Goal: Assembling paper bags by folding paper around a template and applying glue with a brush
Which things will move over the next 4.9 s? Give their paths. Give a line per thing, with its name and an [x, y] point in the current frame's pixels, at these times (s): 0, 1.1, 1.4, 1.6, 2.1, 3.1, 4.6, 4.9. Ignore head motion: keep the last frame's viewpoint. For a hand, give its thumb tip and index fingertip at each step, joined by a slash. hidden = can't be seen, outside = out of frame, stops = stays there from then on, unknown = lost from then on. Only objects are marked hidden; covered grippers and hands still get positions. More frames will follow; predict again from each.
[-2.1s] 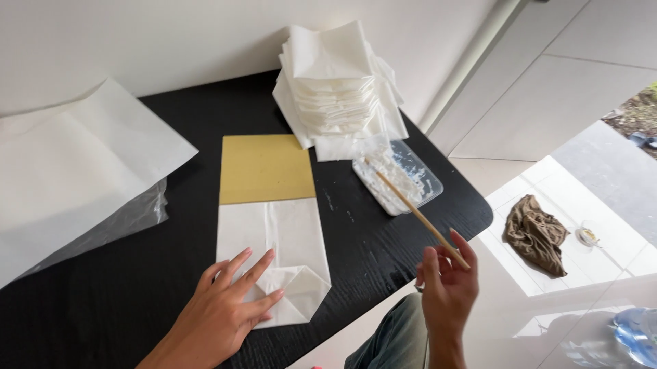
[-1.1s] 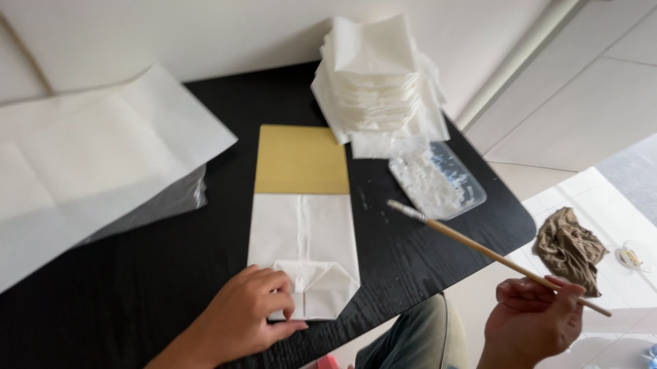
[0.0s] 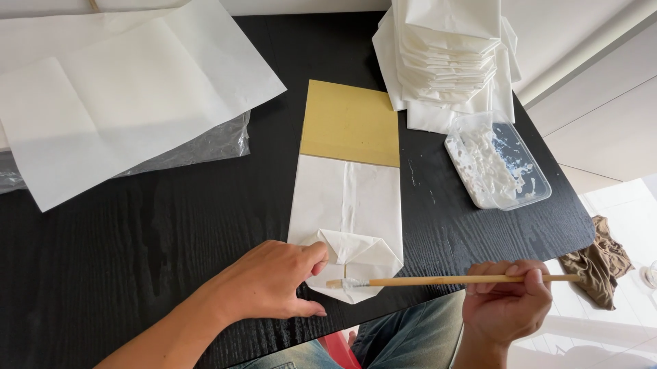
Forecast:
wooden glue brush: [456, 280] [481, 297] [463, 292] [462, 291] [465, 289] [502, 291] [505, 313] [508, 324]
left hand: [323, 320]/[307, 277] [341, 324]/[325, 273] [343, 322]/[326, 273] [339, 317]/[327, 272] [339, 315]/[327, 271] [350, 319]/[328, 271] [339, 313]/[325, 270] [341, 316]/[325, 270]
right hand: [532, 275]/[509, 276] [560, 292]/[530, 300] [537, 282]/[508, 293] [535, 279]/[506, 290] [538, 271]/[509, 286] [584, 272]/[547, 289] [594, 309]/[561, 314] [598, 313]/[563, 323]

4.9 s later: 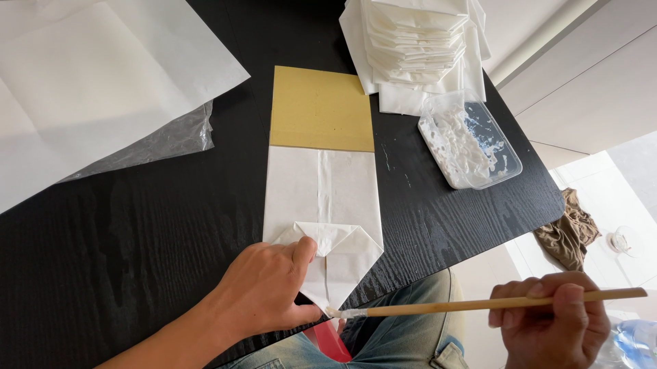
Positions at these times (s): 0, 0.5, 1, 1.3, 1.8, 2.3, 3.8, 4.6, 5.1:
wooden glue brush: [485, 303] [486, 303] [484, 304] [492, 294] [489, 314] [506, 305] [433, 305] [424, 311] [436, 319]
right hand: [568, 286]/[536, 298] [566, 285]/[537, 297] [564, 284]/[534, 297] [582, 289]/[552, 293] [575, 306]/[541, 309] [610, 297]/[570, 308] [508, 305]/[485, 308] [494, 328]/[482, 325] [509, 335]/[496, 333]

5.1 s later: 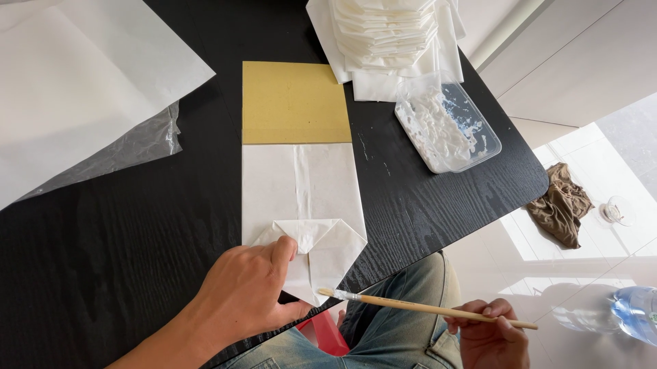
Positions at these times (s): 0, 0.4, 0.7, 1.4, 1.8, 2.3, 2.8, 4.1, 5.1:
wooden glue brush: [427, 309] [469, 302] [455, 296] [468, 295] [485, 302] [489, 309] [481, 313] [406, 301] [420, 306]
left hand: [310, 309]/[288, 260] [309, 307]/[291, 259] [312, 304]/[291, 260] [306, 306]/[290, 258] [308, 307]/[292, 256] [306, 305]/[291, 256] [307, 306]/[291, 259] [308, 307]/[290, 248] [312, 307]/[288, 244]
right hand: [500, 319]/[486, 318] [557, 308]/[533, 312] [535, 283]/[508, 289] [547, 291]/[526, 293] [565, 299]/[538, 300] [569, 307]/[543, 304] [563, 308]/[533, 308] [479, 301]/[459, 307] [495, 309]/[477, 314]

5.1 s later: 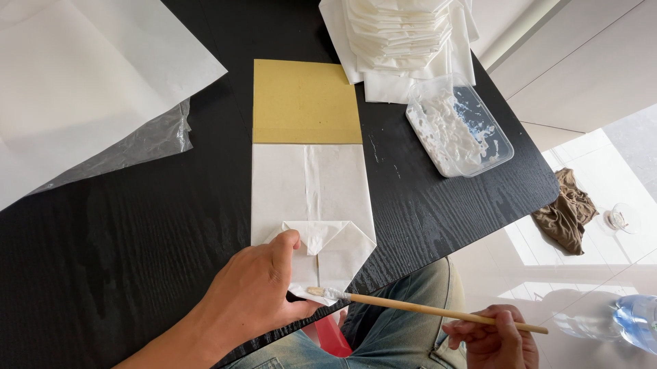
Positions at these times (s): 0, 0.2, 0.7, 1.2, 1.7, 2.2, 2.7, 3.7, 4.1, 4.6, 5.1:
wooden glue brush: [426, 310] [430, 299] [425, 314] [466, 285] [409, 160] [375, 151] [403, 171] [530, 178] [514, 184] stops
white paper bag: [313, 221] [313, 222] [315, 222] [317, 220] [316, 221] [317, 219] [317, 220] [313, 215] [315, 215] [315, 215] [315, 208]
left hand: [319, 308]/[296, 245] [314, 307]/[297, 247] [318, 306]/[298, 245] [320, 302]/[301, 246] [319, 311]/[301, 251] [321, 310]/[303, 255] [321, 312]/[302, 255] [317, 277]/[294, 245] [319, 272]/[294, 243] [318, 257]/[293, 221] [318, 250]/[292, 215]
right hand: [502, 314]/[483, 319] [504, 311]/[487, 313] [504, 332]/[487, 327] [556, 280]/[527, 280] [460, 104]/[436, 136] [418, 96]/[405, 128] [457, 118]/[440, 149] [579, 198]/[555, 189] [521, 189]/[516, 185] [535, 241]/[556, 247] [319, 267]/[330, 211]

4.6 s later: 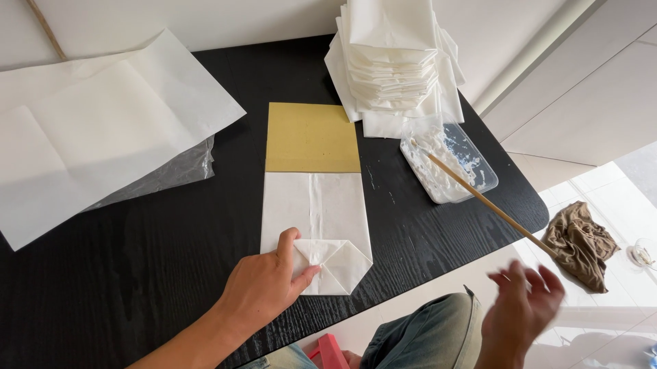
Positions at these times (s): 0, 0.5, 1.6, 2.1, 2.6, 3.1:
white paper bag: [315, 234] [314, 226] [310, 247] [303, 267] [308, 261] [310, 262]
yellow cardboard template: [312, 137] [312, 137] [312, 137] [312, 137] [295, 163] [289, 170]
left hand: [316, 272]/[295, 239] [316, 264]/[295, 233] [313, 336]/[307, 290] [372, 356]/[337, 280] [357, 328]/[359, 282] [364, 338]/[369, 288]
right hand: [519, 261]/[541, 267] [314, 277]/[326, 228] [310, 349]/[317, 285] [311, 185]/[305, 168] [274, 127]/[302, 120] [303, 153]/[328, 155]

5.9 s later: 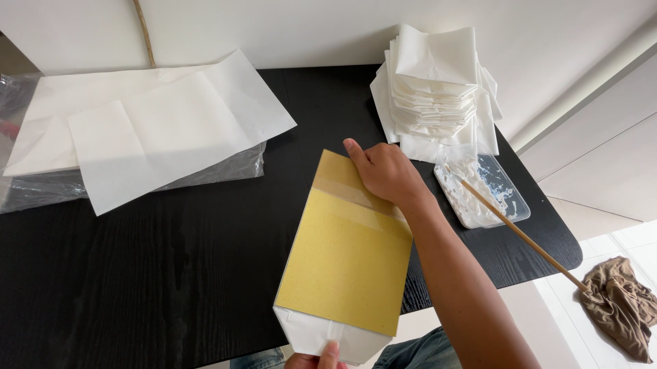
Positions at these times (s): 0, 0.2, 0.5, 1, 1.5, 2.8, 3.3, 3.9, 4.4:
white paper bag: [331, 336] [309, 329] [286, 319] [256, 269] [259, 260] [293, 258] [296, 218] [285, 232] [285, 227]
yellow cardboard template: [347, 249] [345, 243] [354, 262] [348, 289] [350, 287] [385, 283] [384, 234] [340, 182] [335, 174]
right hand: [350, 142]/[379, 173] [376, 134]/[405, 173] [422, 185]/[442, 223] [414, 247]/[419, 276] [415, 249]/[418, 279] [456, 285]/[455, 278] [452, 229]/[448, 232] [391, 84]/[408, 127] [382, 69]/[399, 113]

